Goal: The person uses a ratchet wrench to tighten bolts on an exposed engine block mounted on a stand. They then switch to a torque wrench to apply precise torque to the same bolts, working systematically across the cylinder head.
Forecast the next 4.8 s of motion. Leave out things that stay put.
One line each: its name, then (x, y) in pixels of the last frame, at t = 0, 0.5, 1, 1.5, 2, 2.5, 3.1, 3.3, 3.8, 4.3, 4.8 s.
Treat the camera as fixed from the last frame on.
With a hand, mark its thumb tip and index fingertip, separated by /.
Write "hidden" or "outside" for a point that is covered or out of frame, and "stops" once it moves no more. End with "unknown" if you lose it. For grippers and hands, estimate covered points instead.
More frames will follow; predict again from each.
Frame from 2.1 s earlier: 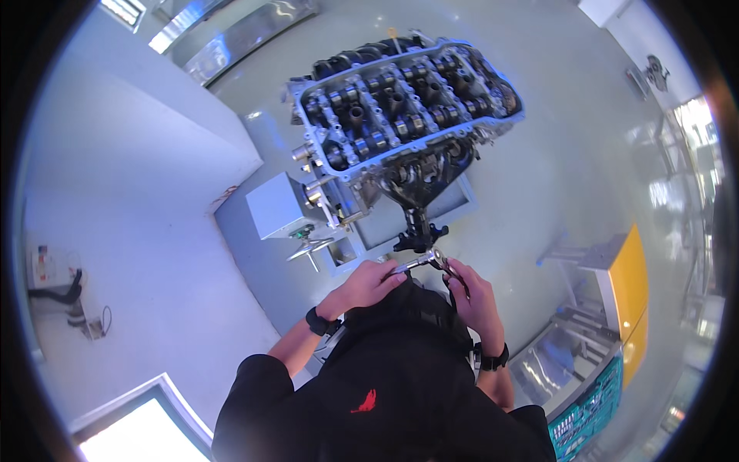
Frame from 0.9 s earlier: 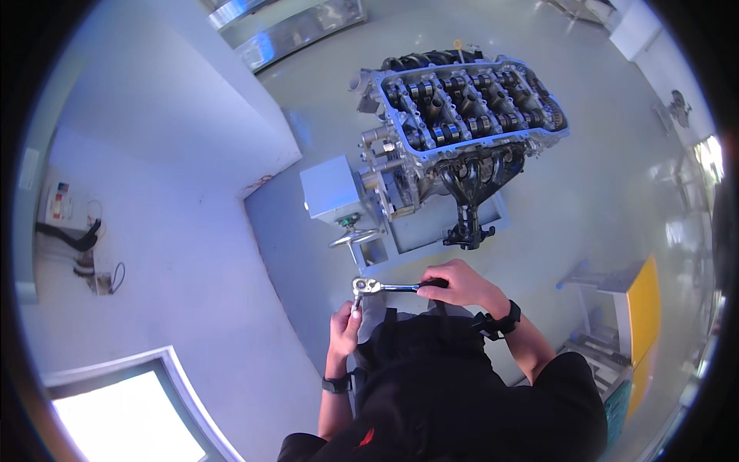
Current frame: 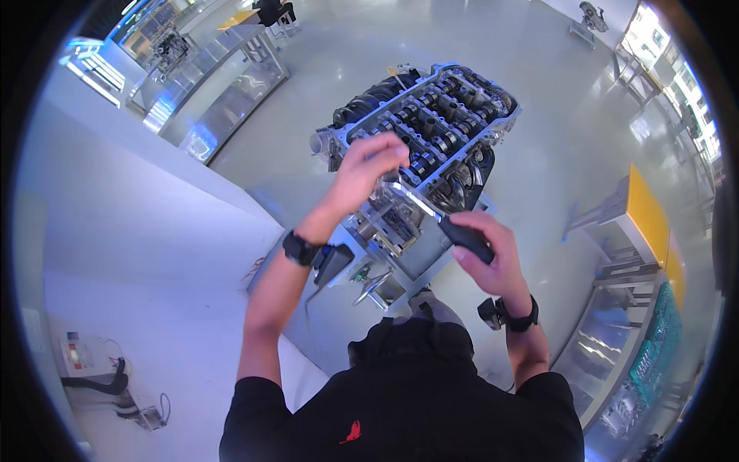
chrome ratchet wrench with black handle and socket extension: (436, 214) (438, 171) (451, 159) (449, 113) (298, 106) (266, 241) (272, 248) (299, 216) (413, 122) (440, 154) (452, 151)
left hand: (407, 151)/(404, 164) (416, 110)/(418, 125) (406, 116)/(410, 133) (423, 151)/(427, 136) (301, 158)/(305, 148) (274, 271)/(280, 264) (284, 281)/(289, 272) (281, 258)/(296, 254) (350, 92)/(364, 108) (407, 107)/(403, 129) (408, 103)/(408, 126)
right hand: (452, 257)/(453, 224) (450, 207)/(453, 179) (473, 193)/(487, 169) (469, 100)/(474, 85) (413, 145)/(409, 144) (377, 146)/(385, 144) (381, 144)/(382, 140) (361, 141)/(355, 132) (430, 145)/(432, 116) (448, 178)/(460, 157) (463, 171)/(471, 153)

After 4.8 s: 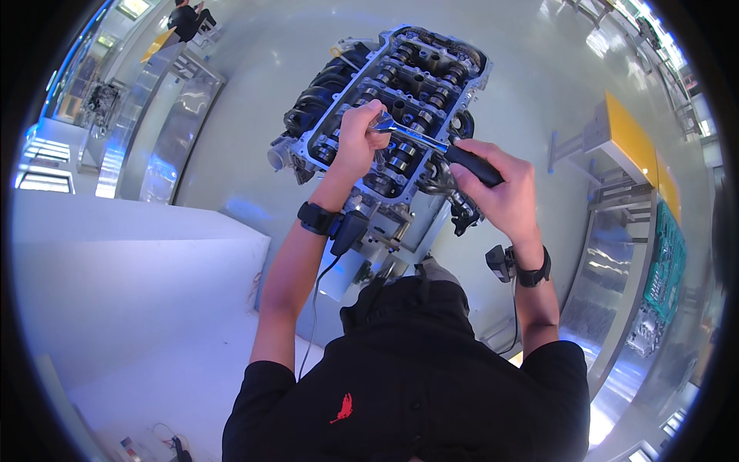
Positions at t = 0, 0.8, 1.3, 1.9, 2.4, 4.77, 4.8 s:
chrome ratchet wrench with black handle and socket extension: (439, 147) (416, 116) (424, 113) (357, 111) (353, 135) (358, 84) (357, 83)
left hand: (370, 96)/(378, 125) (342, 105)/(357, 139) (349, 115)/(365, 143) (285, 87)/(299, 113) (294, 96)/(308, 121) (326, 124)/(327, 118) (327, 125)/(327, 118)
right hand: (458, 171)/(462, 147) (442, 131)/(448, 103) (455, 125)/(449, 94) (383, 139)/(389, 113) (379, 165)/(385, 140) (377, 93)/(380, 77) (377, 87)/(379, 72)

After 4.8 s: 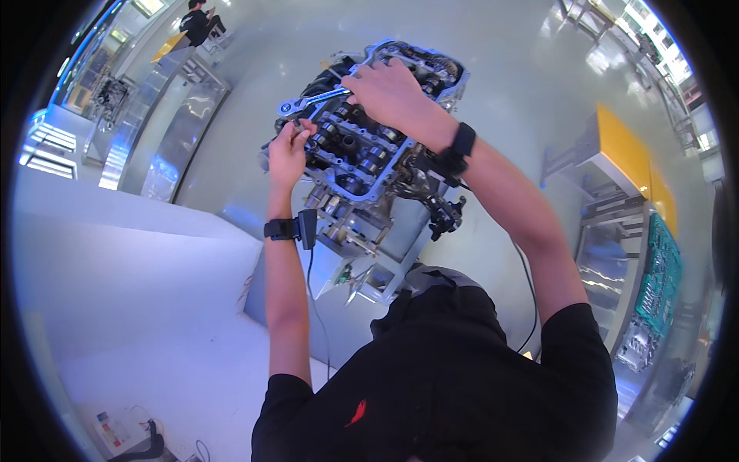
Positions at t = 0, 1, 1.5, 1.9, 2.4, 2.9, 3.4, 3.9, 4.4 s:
chrome ratchet wrench with black handle and socket extension: (333, 94) (391, 116) (399, 135) (403, 130) (399, 107) (409, 129) (397, 93) (387, 125) (375, 89)
left hand: (306, 132)/(307, 126) (349, 137)/(344, 138) (346, 154)/(349, 145) (355, 137)/(355, 132) (368, 139)/(361, 132) (368, 138)/(361, 133) (379, 146)/(375, 135) (357, 140)/(354, 144) (367, 129)/(361, 134)
right hand: (347, 97)/(349, 83) (418, 105)/(412, 96) (426, 123)/(411, 104) (425, 134)/(409, 108) (414, 103)/(410, 87) (421, 137)/(426, 118) (402, 75)/(399, 71) (420, 122)/(396, 103) (516, 94)/(515, 72)

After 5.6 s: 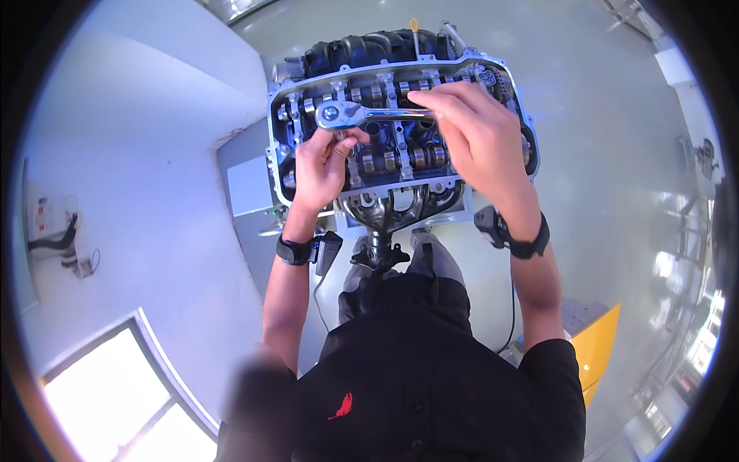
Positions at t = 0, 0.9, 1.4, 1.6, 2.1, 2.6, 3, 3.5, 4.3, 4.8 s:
chrome ratchet wrench with black handle and socket extension: (413, 113) (370, 126) (375, 135) (383, 120) (394, 113) (390, 126) (393, 124) (385, 117) (376, 102) (378, 111)
left hand: (350, 138)/(356, 127) (333, 138)/(331, 128) (334, 144)/(330, 136) (335, 148)/(333, 137) (340, 138)/(332, 129) (336, 129)/(327, 129) (336, 131)/(334, 124) (326, 121)/(326, 108) (336, 75)/(335, 67) (337, 80)/(339, 71)
right hand: (442, 116)/(421, 97) (426, 154)/(419, 139) (436, 167)/(430, 150) (441, 147)/(436, 135) (445, 149)/(441, 140) (443, 158)/(439, 154) (444, 156)/(440, 149) (433, 152)/(430, 144) (393, 148)/(388, 140) (386, 164)/(379, 156)

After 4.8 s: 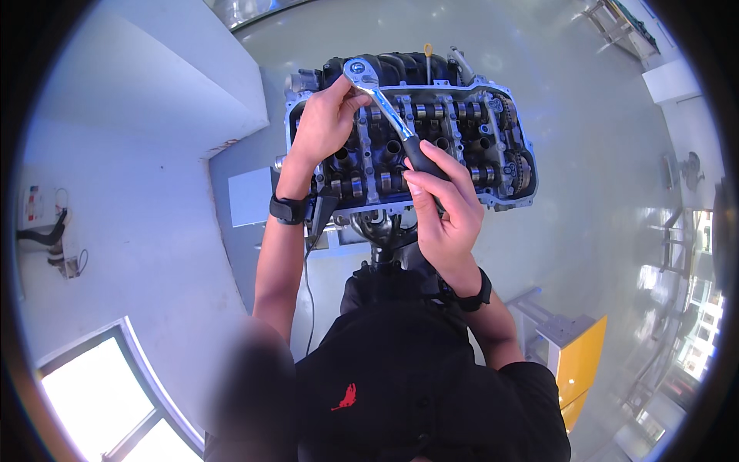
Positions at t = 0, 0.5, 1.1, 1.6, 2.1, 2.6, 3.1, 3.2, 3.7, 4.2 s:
chrome ratchet wrench with black handle and socket extension: (404, 132) (381, 140) (424, 57) (419, 64) (424, 122) (478, 172) (450, 191) (445, 185) (429, 200) (441, 206)
left hand: (361, 97)/(363, 88) (356, 97)/(366, 90) (373, 97)/(372, 92) (364, 87)/(365, 78) (370, 103)/(359, 95) (428, 149)/(422, 143) (400, 169)/(402, 156) (401, 171)/(400, 158) (400, 183)/(394, 170) (399, 173)/(399, 164)
right hand: (414, 183)/(410, 174) (381, 204)/(380, 191) (468, 63)/(468, 47) (458, 91)/(470, 74) (452, 168)/(481, 152) (498, 213)/(522, 212) (480, 221)/(504, 219) (482, 220)/(504, 217) (477, 237)/(497, 231) (486, 241)/(502, 242)

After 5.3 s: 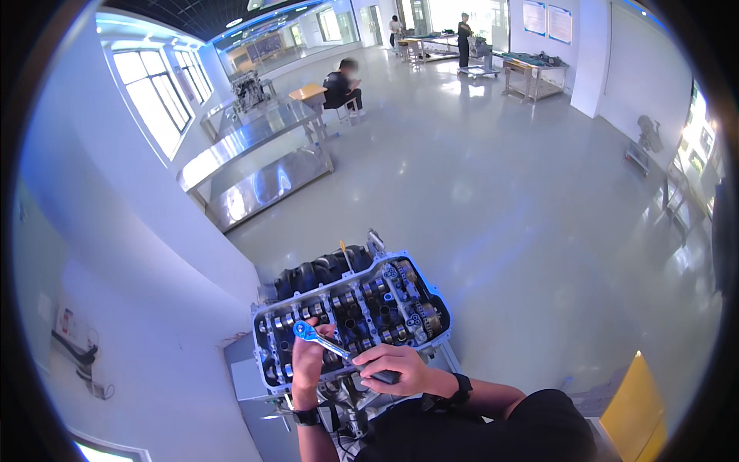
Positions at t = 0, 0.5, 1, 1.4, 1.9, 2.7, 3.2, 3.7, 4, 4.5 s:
chrome ratchet wrench with black handle and socket extension: (345, 355) (358, 331) (360, 328) (355, 337) (359, 338) (362, 341) (366, 344) (373, 347) (381, 334) (350, 301)
left hand: (320, 345)/(315, 320) (312, 308)/(325, 309) (312, 304)/(324, 308) (320, 312)/(336, 320) (317, 316)/(333, 325) (319, 317)/(335, 326) (327, 321)/(341, 327) (328, 320)/(341, 331) (334, 307)/(345, 321) (332, 318)/(336, 334)
right hand: (367, 380)/(367, 372) (382, 354)/(376, 351) (384, 354)/(376, 351) (363, 363)/(363, 335) (370, 356)/(365, 332) (384, 355)/(367, 333) (376, 365)/(370, 337) (380, 354)/(382, 337) (392, 343)/(400, 337) (359, 290)/(366, 282)

